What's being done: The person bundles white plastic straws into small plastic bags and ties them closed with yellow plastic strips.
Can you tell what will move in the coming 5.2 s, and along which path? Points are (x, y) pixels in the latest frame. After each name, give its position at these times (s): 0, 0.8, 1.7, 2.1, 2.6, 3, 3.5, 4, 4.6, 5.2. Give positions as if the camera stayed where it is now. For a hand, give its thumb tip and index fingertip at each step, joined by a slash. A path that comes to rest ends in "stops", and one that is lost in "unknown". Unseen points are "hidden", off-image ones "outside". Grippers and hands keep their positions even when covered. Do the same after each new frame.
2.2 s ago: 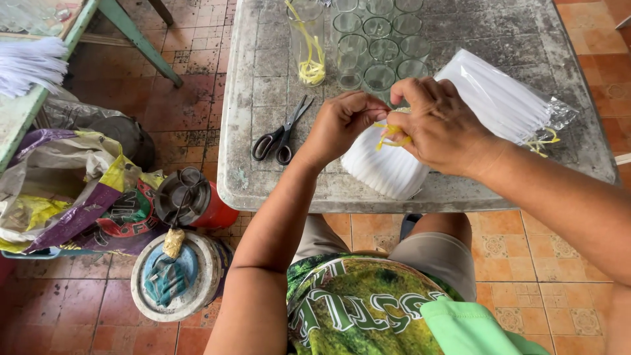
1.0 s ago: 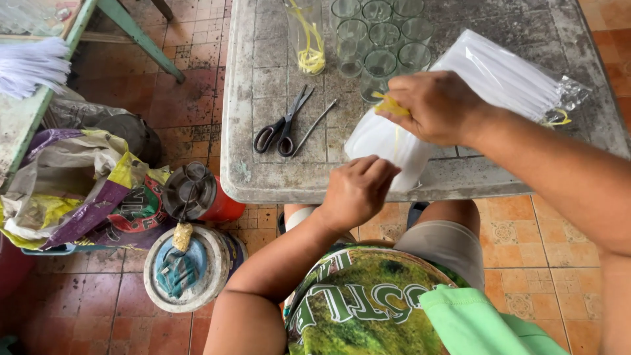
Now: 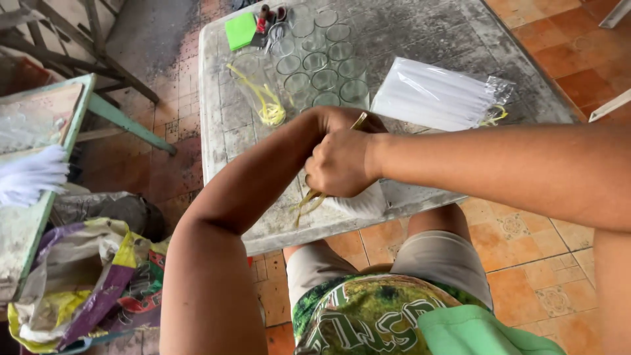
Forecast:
clear plastic bag of white straws: (359, 200) (329, 195) (363, 207) (375, 200) (325, 191) (332, 181) stops
yellow plastic tie strip: (359, 122) (312, 165) (352, 126) (356, 126) (322, 166) (333, 150) (343, 161) (330, 179) (329, 163) (333, 171)
left hand: (369, 131)/(381, 131) (309, 172)/(314, 183) (363, 157)/(377, 148) (348, 128)/(355, 138) (299, 162)/(313, 169) (336, 171)/(333, 164) (336, 162)/(337, 157) (326, 179)/(325, 175) (335, 170)/(326, 166) (329, 175)/(329, 172)
right hand: (314, 183)/(323, 180) (322, 157)/(330, 146) (314, 186)/(326, 185) (317, 185)/(328, 180) (323, 163)/(325, 147) (327, 163)/(335, 143) (359, 177)/(363, 176) (341, 186)/(337, 179) (336, 165)/(330, 144) (336, 165)/(339, 169)

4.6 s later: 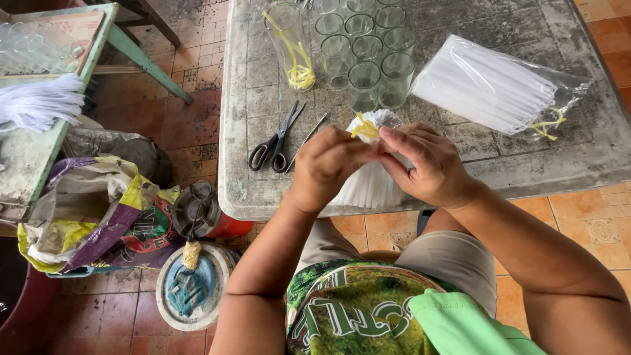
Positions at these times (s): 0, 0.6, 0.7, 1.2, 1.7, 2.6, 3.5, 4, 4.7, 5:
yellow plastic tie strip: (373, 146) (373, 155) (373, 158) (375, 141) (372, 133) (378, 144) (374, 149) (383, 140) (378, 150) (377, 151)
left hand: (379, 156)/(369, 150) (367, 159)/(369, 156) (369, 160)/(369, 159) (342, 129)/(345, 129) (339, 121)/(341, 127) (381, 169)/(382, 169) (376, 162)/(376, 158) (346, 122)/(345, 128) (379, 174)/(391, 169) (347, 173)/(356, 171)
right hand: (378, 149)/(381, 125) (379, 150)/(382, 154) (380, 160)/(382, 163) (404, 159)/(405, 164) (404, 148)/(407, 154) (383, 155)/(420, 132) (381, 166)/(385, 156) (420, 151)/(420, 152) (389, 178)/(389, 169) (381, 159)/(369, 152)

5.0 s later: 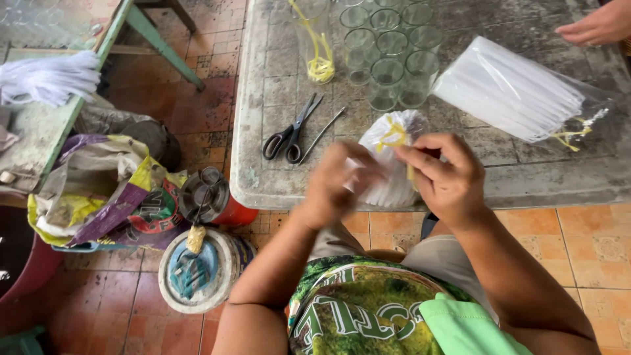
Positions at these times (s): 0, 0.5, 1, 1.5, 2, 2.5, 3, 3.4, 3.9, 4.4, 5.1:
clear plastic bag of white straws: (389, 158) (389, 158) (389, 158) (389, 158) (389, 158) (389, 158) (389, 158) (386, 160) (388, 149) (384, 151) (413, 156)
black-handled scissors: (293, 132) (290, 121) (350, 221) (390, 178) (261, 130) (282, 146) stops
yellow plastic tie strip: (402, 148) (408, 140) (412, 145) (410, 144) (399, 128) (399, 128) (399, 128) (386, 139) (388, 135) (390, 114) (477, 95)
left hand: (369, 168)/(379, 167) (284, 145)/(277, 143) (344, 250)/(355, 233) (376, 216)/(395, 199) (278, 152)/(280, 123) (362, 199)/(365, 185) outside/(305, 5) (306, 30)/(332, 10) (372, 195)/(360, 140) (373, 191)/(360, 144) (317, 173)/(363, 150)
right hand: (405, 156)/(394, 148) (426, 156)/(434, 154) (433, 157)/(445, 153) (429, 164)/(441, 160) (450, 163)/(463, 160) (414, 194)/(432, 189) (414, 198)/(468, 115) (389, 205)/(419, 148) (383, 193)/(403, 135) (394, 148)/(411, 95) (511, 65)/(507, 71)

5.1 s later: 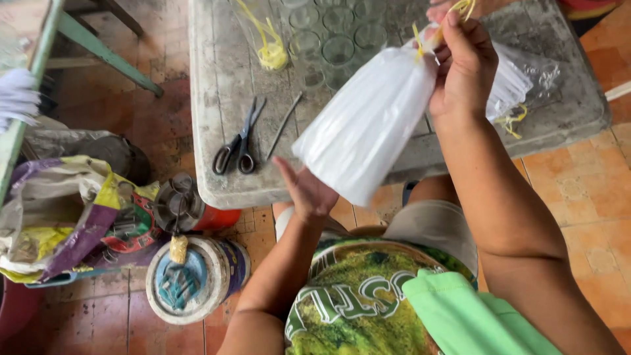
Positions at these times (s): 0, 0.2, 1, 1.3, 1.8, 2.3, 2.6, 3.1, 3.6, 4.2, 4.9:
clear plastic bag of white straws: (367, 123) (370, 137) (400, 111) (408, 120) (399, 113) (386, 154) (431, 150) (465, 90) (488, 41) stops
clear plastic bag of white straws: (505, 81) (505, 81) (505, 81) (505, 81) (505, 81) (505, 81) (519, 51) (541, 70) (592, 112) (347, 122) (343, 106)
yellow plastic tie strip: (419, 51) (415, 76) (401, 76) (401, 83) (396, 70) (387, 74) (449, 73) (465, 20) outside hidden hidden
left hand: (276, 157)/(322, 127) (314, 146)/(338, 136) (375, 93)/(377, 55) (437, 105)/(378, 26) (391, 164)/(359, 108) (360, 168)/(362, 153) (409, 161)/(401, 141) (446, 89)/(439, 91) (457, 188)/(471, 111) (341, 166)/(309, 114) (293, 125)/(293, 75)
right hand: (448, 16)/(445, 23) (450, 52)/(441, 42) (381, 136)/(416, 76) (396, 154)/(425, 92) (397, 157)/(422, 112) (545, 94)/(559, 101) (565, 50)/(545, 64) unknown

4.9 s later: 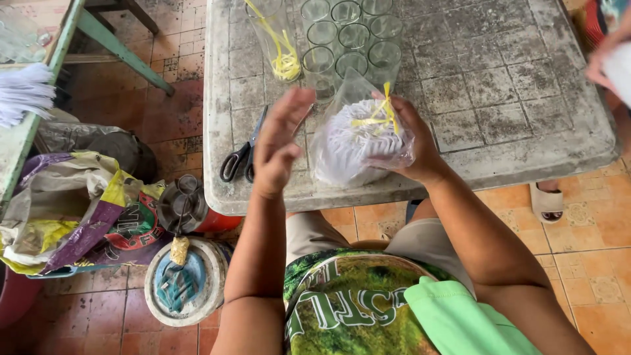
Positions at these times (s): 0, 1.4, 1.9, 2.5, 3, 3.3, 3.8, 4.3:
clear plastic bag of white straws: (359, 138) (356, 151) (358, 149) (367, 138) (364, 141) (361, 150) (372, 147) (375, 155)
left hand: (306, 150)/(310, 101) (371, 69)/(364, 72) (375, 96)/(372, 97) (385, 226)/(373, 176) (377, 167)/(369, 164) (372, 146)/(348, 150) (365, 148)/(372, 146) (356, 139)/(364, 141)
right hand: (368, 167)/(383, 98) (361, 80)/(375, 80) (356, 79)/(377, 71) (353, 102)/(367, 95) (351, 120)/(371, 116) (347, 132)/(363, 135) (363, 111)/(365, 35) (355, 125)/(339, 91)

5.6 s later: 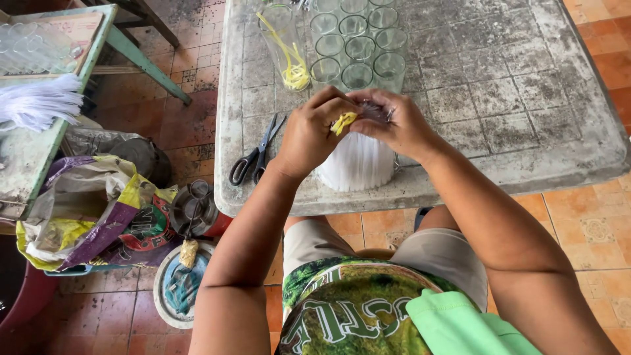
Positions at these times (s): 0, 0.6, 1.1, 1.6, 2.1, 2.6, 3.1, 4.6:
left hand: (358, 119)/(357, 112) (358, 126)/(358, 121) (356, 125)/(356, 123) (300, 131)/(282, 73) (295, 150)/(278, 71) (337, 135)/(328, 118) (351, 122)/(348, 110) (376, 139)/(374, 118)
right hand: (350, 128)/(347, 99) (346, 138)/(342, 106) (343, 140)/(344, 111) (334, 143)/(332, 112) (331, 144)/(334, 104) (330, 148)/(341, 112) (327, 139)/(337, 124) (374, 130)/(374, 115)

